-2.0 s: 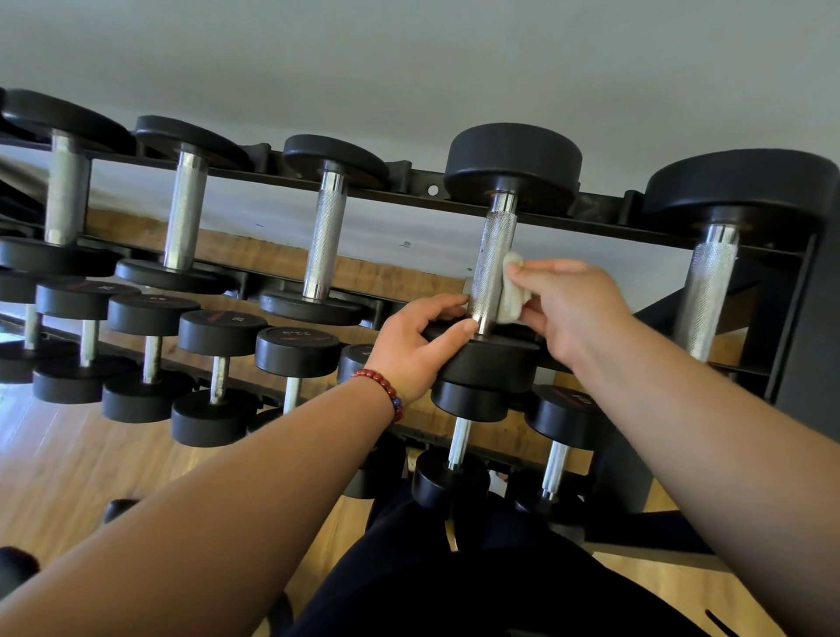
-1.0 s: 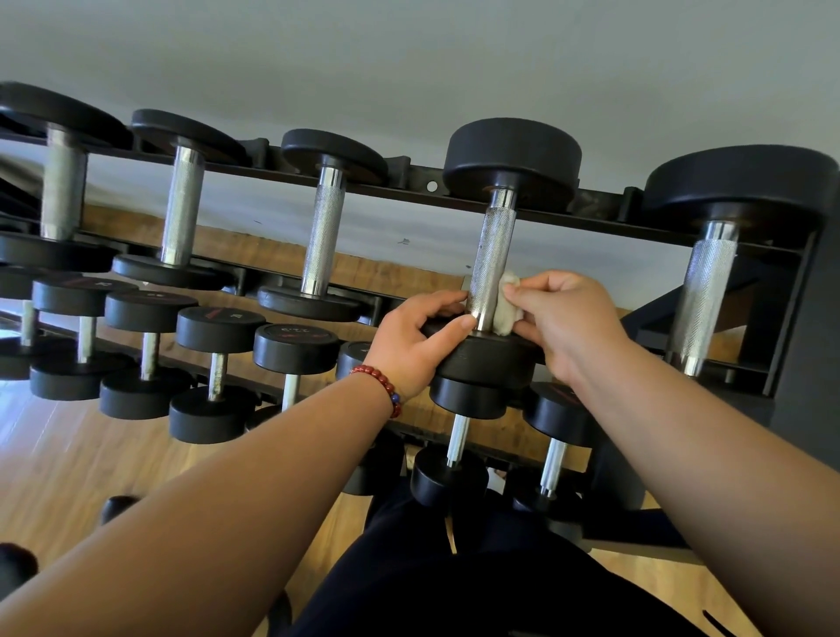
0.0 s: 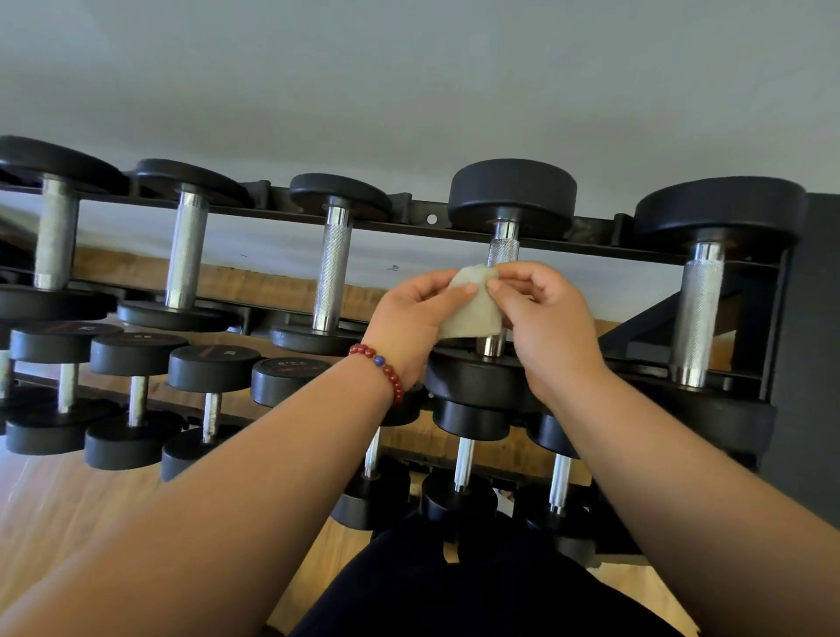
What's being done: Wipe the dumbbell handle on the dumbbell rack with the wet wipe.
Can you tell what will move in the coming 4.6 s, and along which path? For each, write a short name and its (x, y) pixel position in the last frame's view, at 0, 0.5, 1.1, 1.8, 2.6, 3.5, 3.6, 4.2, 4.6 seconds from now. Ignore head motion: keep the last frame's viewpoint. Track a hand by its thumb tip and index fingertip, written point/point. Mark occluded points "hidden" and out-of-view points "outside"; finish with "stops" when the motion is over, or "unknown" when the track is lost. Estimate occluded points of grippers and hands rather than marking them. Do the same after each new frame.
white wet wipe: (471, 305) (470, 267) (481, 269) (482, 275) (482, 268) (483, 255) (484, 269) (483, 268) (481, 283)
left hand: (467, 288)/(472, 276) (485, 250)/(474, 263) (485, 250)/(488, 241) (480, 254)/(486, 246) (482, 246)/(495, 242) (486, 234)/(500, 236) (484, 254)/(501, 256) (482, 253)/(497, 254) (484, 264)/(500, 266)
right hand: (492, 276)/(490, 265) (511, 304)/(516, 289) (508, 306)/(508, 295) (510, 308)/(504, 301) (511, 312)/(505, 303) (493, 317)/(502, 312) (491, 320)/(505, 312) (486, 355)/(504, 313) (488, 354)/(507, 313)

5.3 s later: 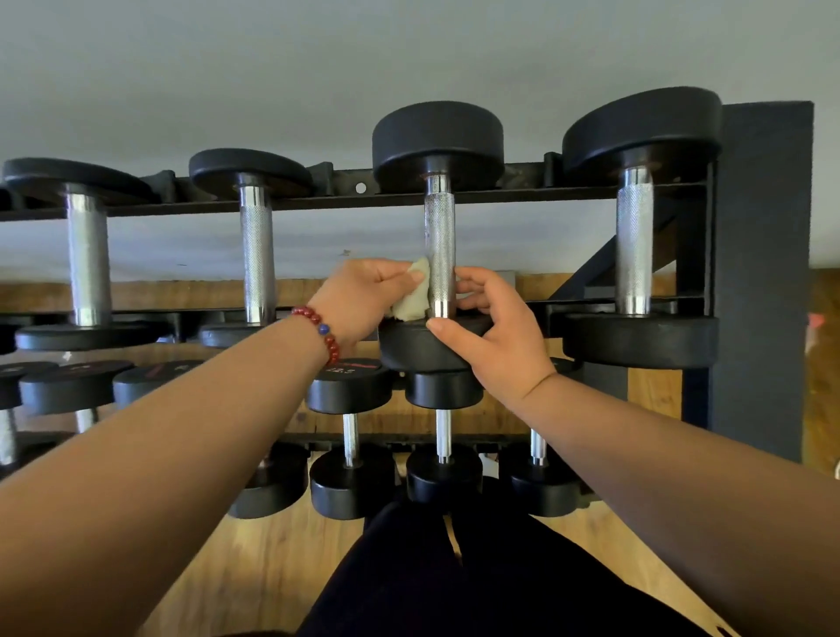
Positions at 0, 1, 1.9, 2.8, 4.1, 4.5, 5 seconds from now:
white wet wipe: (413, 292) (416, 270) (425, 275) (418, 295) (413, 275) (410, 219) (416, 218)
left hand: (418, 269)/(433, 276) (411, 252)/(428, 252) (431, 246)/(454, 256) (439, 286)/(453, 284) (424, 276)/(444, 268) (417, 231)/(433, 216) (431, 236)/(448, 225)
right hand: (428, 319)/(446, 272) (430, 318)/(455, 280) (426, 299)/(440, 283) (432, 300)/(447, 286) (405, 286)/(462, 243) (415, 277)/(459, 237) (423, 277)/(445, 245)

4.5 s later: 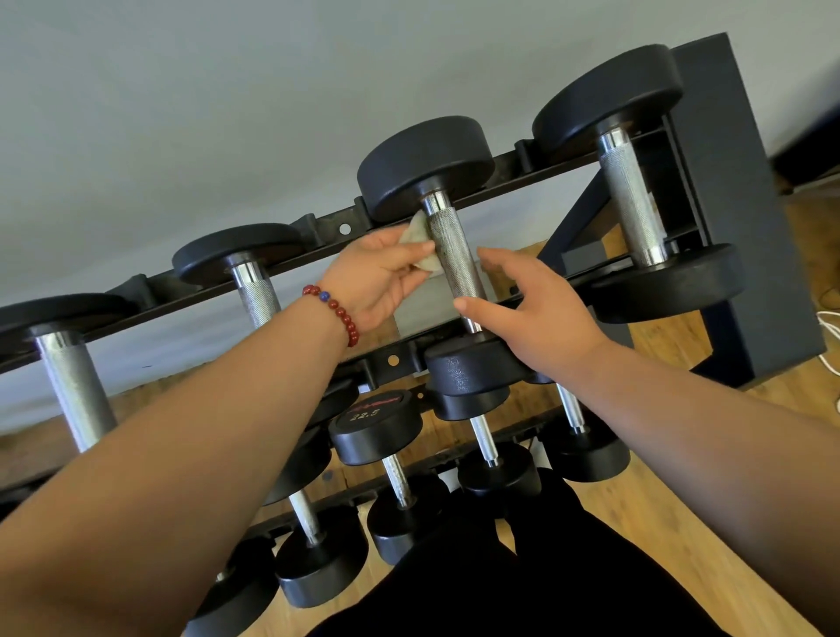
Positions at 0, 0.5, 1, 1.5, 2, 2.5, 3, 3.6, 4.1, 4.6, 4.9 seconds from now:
white wet wipe: (421, 243) (425, 240) (421, 238) (434, 274) (422, 246) (401, 186) (411, 126) (436, 148) (443, 138) (449, 139) (429, 136)
left hand: (432, 252)/(444, 233) (447, 253)/(458, 237) (427, 226)/(443, 216) (435, 256)/(455, 257) (428, 241)/(441, 234) (387, 204)/(388, 155) (401, 153)/(385, 93) (421, 193)/(401, 116) (442, 163)/(412, 94) (448, 161)/(429, 100) (429, 154)/(390, 72)
right hand: (455, 298)/(475, 245) (461, 295)/(466, 258) (462, 296)/(468, 257) (461, 298)/(466, 258) (461, 296)/(466, 261) (459, 281)/(481, 212) (463, 207)/(465, 107) (475, 221)/(465, 117) (465, 215)/(472, 112) (475, 220)/(467, 112) (473, 175)/(447, 107)

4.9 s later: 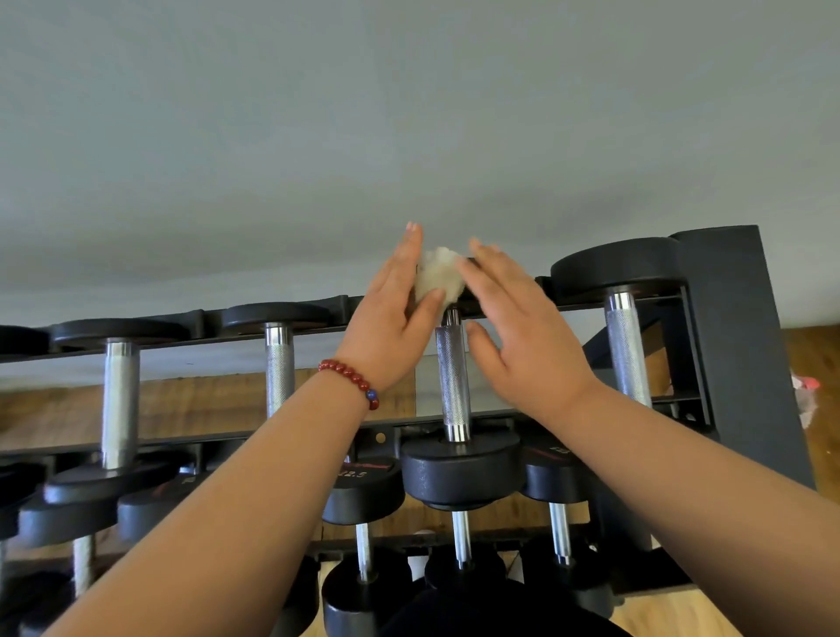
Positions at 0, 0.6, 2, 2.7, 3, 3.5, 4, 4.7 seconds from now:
white wet wipe: (440, 276) (433, 284) (405, 279) (403, 337) (441, 439) (451, 462) (513, 458) (424, 474)
left hand: (437, 289)/(421, 223) (395, 275)/(416, 251) (381, 275)/(402, 259) (372, 319)/(377, 285) (409, 421)/(423, 395) (414, 446)/(443, 432) (412, 447)/(442, 432) (389, 458)/(414, 437)
right hand: (467, 316)/(459, 257) (432, 305)/(433, 266) (411, 290)/(410, 249) (408, 338)/(408, 305) (441, 435)/(446, 394) (452, 461)/(457, 416) (531, 451)/(525, 426) (438, 488)/(428, 440)

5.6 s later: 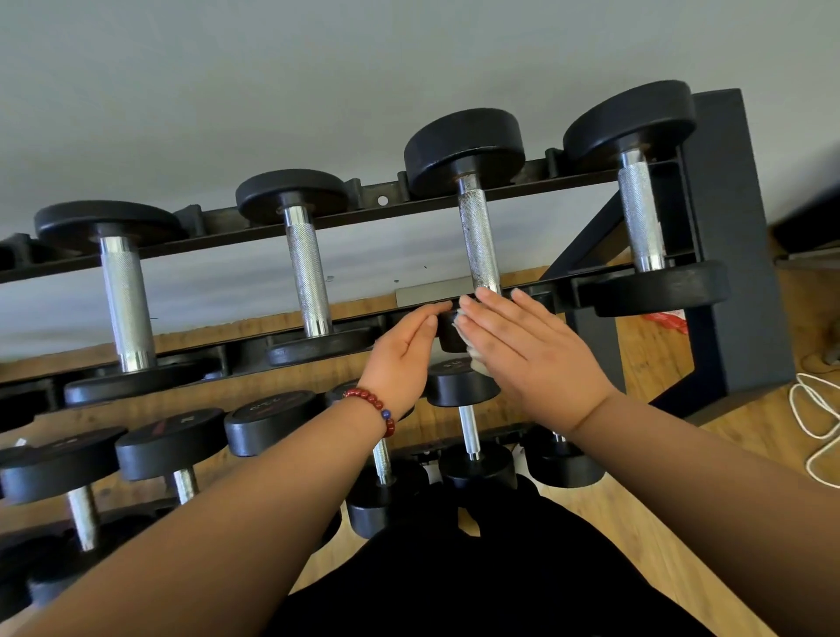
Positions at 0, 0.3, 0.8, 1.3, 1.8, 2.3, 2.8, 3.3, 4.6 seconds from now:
white wet wipe: (469, 341) (479, 325) (522, 307) (627, 288) (658, 278) (685, 257) (684, 235) (677, 196) (616, 180)
left hand: (430, 317)/(453, 301) (433, 313)/(453, 300) (482, 312)/(486, 284) (604, 315)/(582, 278) (647, 287)/(622, 250) (647, 270)/(633, 240) (644, 251)/(619, 224) (670, 231)/(626, 220) (649, 235)/(625, 223)
right hand: (488, 342)/(465, 305) (482, 347)/(484, 291) (534, 332)/(528, 281) (645, 306)/(621, 277) (672, 289)/(652, 259) (696, 266)/(679, 235) (696, 242)/(676, 209) (693, 210)/(672, 178) (663, 177)/(622, 172)

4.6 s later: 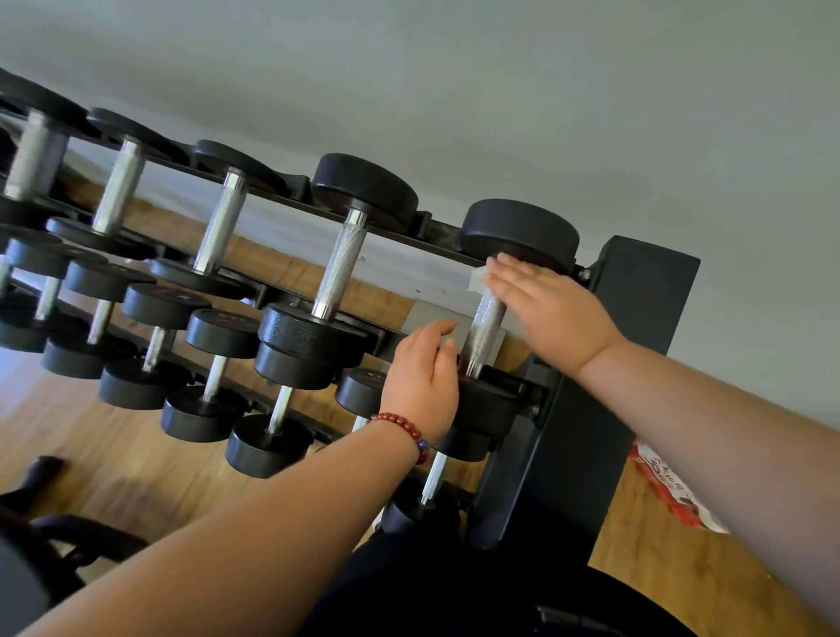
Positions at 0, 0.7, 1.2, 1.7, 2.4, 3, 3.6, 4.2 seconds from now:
white wet wipe: (480, 280) (471, 292) (460, 337) (469, 288) (474, 285) (465, 296) (454, 352) (502, 336)
left hand: (443, 337)/(452, 319) (426, 343)/(450, 335) (440, 347)/(450, 334) (448, 354)/(447, 337) (444, 363)/(448, 351) stops
right hand: (528, 300)/(492, 276) (509, 317)/(479, 295) (510, 336)/(472, 321) (504, 309)/(478, 290) (507, 304)/(483, 285) (504, 310)/(476, 294) (498, 351)/(456, 340) (508, 323)/(506, 307)

